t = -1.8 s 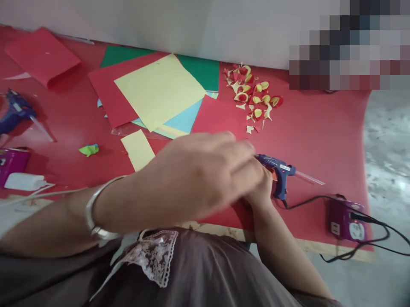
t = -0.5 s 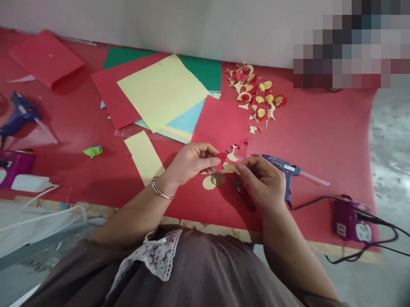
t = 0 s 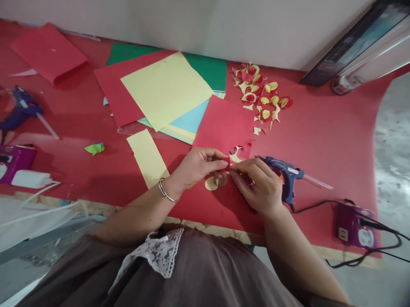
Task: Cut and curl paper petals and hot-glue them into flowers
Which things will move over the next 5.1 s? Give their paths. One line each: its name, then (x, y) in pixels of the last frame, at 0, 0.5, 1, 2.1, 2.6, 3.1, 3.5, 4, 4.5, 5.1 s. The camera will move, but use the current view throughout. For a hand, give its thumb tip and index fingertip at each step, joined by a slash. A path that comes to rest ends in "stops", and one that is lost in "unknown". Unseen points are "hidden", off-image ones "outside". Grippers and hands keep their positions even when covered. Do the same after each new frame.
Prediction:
red paper petal: (228, 163) (232, 165) (232, 165) (227, 170) (230, 169) (230, 171) (232, 170) (226, 166) (224, 167) (230, 168)
yellow paper petal: (211, 184) (211, 184) (211, 184) (211, 184) (211, 184) (211, 184) (211, 184) (211, 184) (211, 184) (223, 167)
left hand: (234, 167)/(228, 165) (236, 172)/(234, 168) (230, 170)/(233, 170) (230, 176)/(224, 179) (233, 175)/(228, 176) (233, 177)/(225, 178) (237, 177)/(228, 181) (214, 173)/(212, 175) (208, 176)/(207, 180) (224, 167)/(221, 157)

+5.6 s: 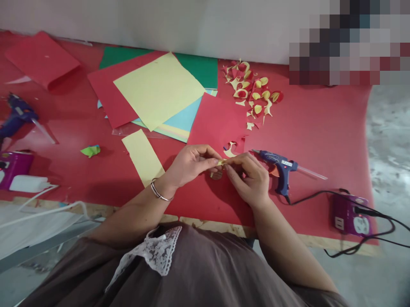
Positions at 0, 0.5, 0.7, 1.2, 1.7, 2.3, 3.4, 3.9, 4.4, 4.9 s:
yellow paper petal: (221, 162) (221, 159) (221, 159) (224, 160) (222, 161) (224, 163) (224, 172) (219, 173) (223, 166) (223, 169)
left hand: (226, 162)/(220, 162) (230, 166)/(221, 160) (231, 164)/(221, 160) (231, 163)/(221, 161) (231, 163)/(220, 161) (230, 163)/(219, 159) (227, 168)/(225, 169) (223, 162)/(219, 162) (225, 162)/(222, 162) (231, 171)/(225, 166)

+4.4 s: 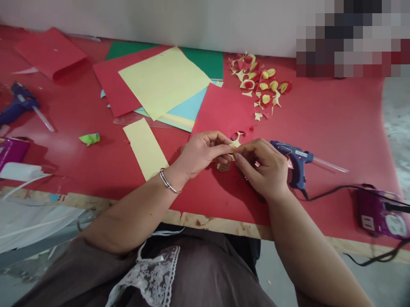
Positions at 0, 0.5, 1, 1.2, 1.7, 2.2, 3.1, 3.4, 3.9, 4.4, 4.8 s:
yellow paper petal: (234, 146) (234, 149) (234, 150) (233, 151) (233, 150) (234, 149) (234, 152) stops
left hand: (234, 148)/(231, 148) (242, 156)/(234, 152) (238, 157)/(233, 154) (233, 158)/(231, 156) (238, 155)/(235, 156) (239, 155)/(234, 158) (240, 157)/(234, 158) (241, 155)/(236, 159) (238, 156)/(231, 158) (228, 150)/(226, 150) (216, 157)/(220, 153)

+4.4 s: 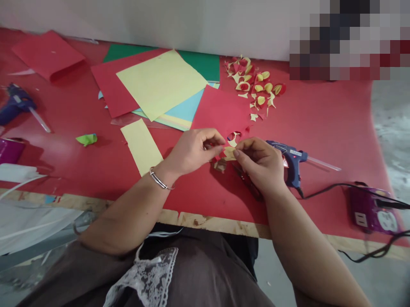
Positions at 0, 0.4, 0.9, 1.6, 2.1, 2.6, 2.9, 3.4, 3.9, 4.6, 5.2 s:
red paper petal: (222, 152) (217, 155) (221, 157) (225, 151) (227, 151) (226, 150) (226, 149) (225, 147) (227, 146) stops
left hand: (225, 149)/(222, 149) (213, 157)/(217, 153) (215, 157)/(221, 155) (222, 152)/(221, 152) (233, 153)/(227, 154) (232, 150)/(226, 147) (230, 151)/(226, 147) (229, 157)/(226, 145) (230, 154)/(228, 146) (240, 152)/(225, 150) (239, 150)/(225, 145)

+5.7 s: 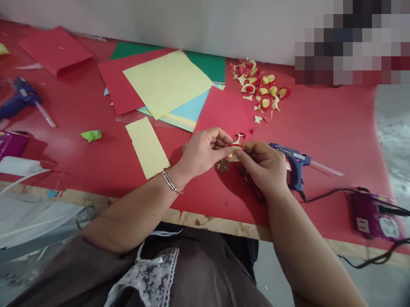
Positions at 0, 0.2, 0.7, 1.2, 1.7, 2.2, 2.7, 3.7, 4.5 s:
blue hot glue gun: (294, 158) (294, 158) (294, 158) (294, 158) (294, 158) (294, 158) (298, 153) (280, 147) (278, 146)
red paper petal: (235, 146) (236, 145) (236, 145) (236, 146) (229, 145) (242, 151) (234, 136) (237, 138) (238, 141)
yellow paper petal: (234, 153) (236, 153) (235, 153) (235, 154) (230, 154) (241, 156) (234, 142) (236, 145) (237, 147)
left hand: (244, 152)/(230, 146) (242, 151)/(231, 146) (236, 149)/(230, 147) (236, 150)/(231, 148) (233, 150)/(227, 145) (239, 153)/(237, 149) (231, 141)/(232, 135) (230, 142)/(236, 138) (232, 146)/(237, 141)
right hand: (236, 151)/(240, 157) (239, 150)/(243, 158) (238, 151)/(242, 157) (238, 150)/(241, 157) (234, 151)/(236, 154) (246, 146)/(244, 155) (281, 158)/(287, 160) (269, 166)/(288, 163) (269, 164)/(284, 163)

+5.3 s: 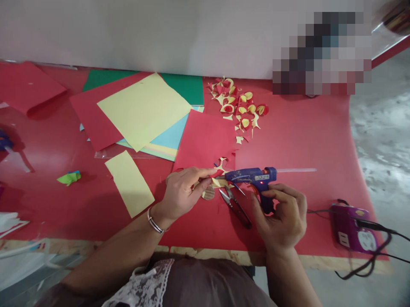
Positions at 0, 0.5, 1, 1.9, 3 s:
blue hot glue gun: (256, 178) (257, 178) (258, 178) (276, 178) (283, 187)
red paper petal: (217, 174) (215, 173) (215, 172) (209, 170) (212, 182)
yellow paper petal: (216, 182) (215, 181) (215, 180) (207, 173) (213, 186)
left hand: (210, 179)/(215, 172) (210, 178)/(215, 172) (209, 177)/(213, 171) (209, 174)/(202, 170) (211, 183)/(212, 182)
right hand: (252, 192)/(263, 194) (253, 192)/(264, 194) (254, 191)/(264, 194) (269, 194)/(283, 194) (220, 192)/(221, 194)

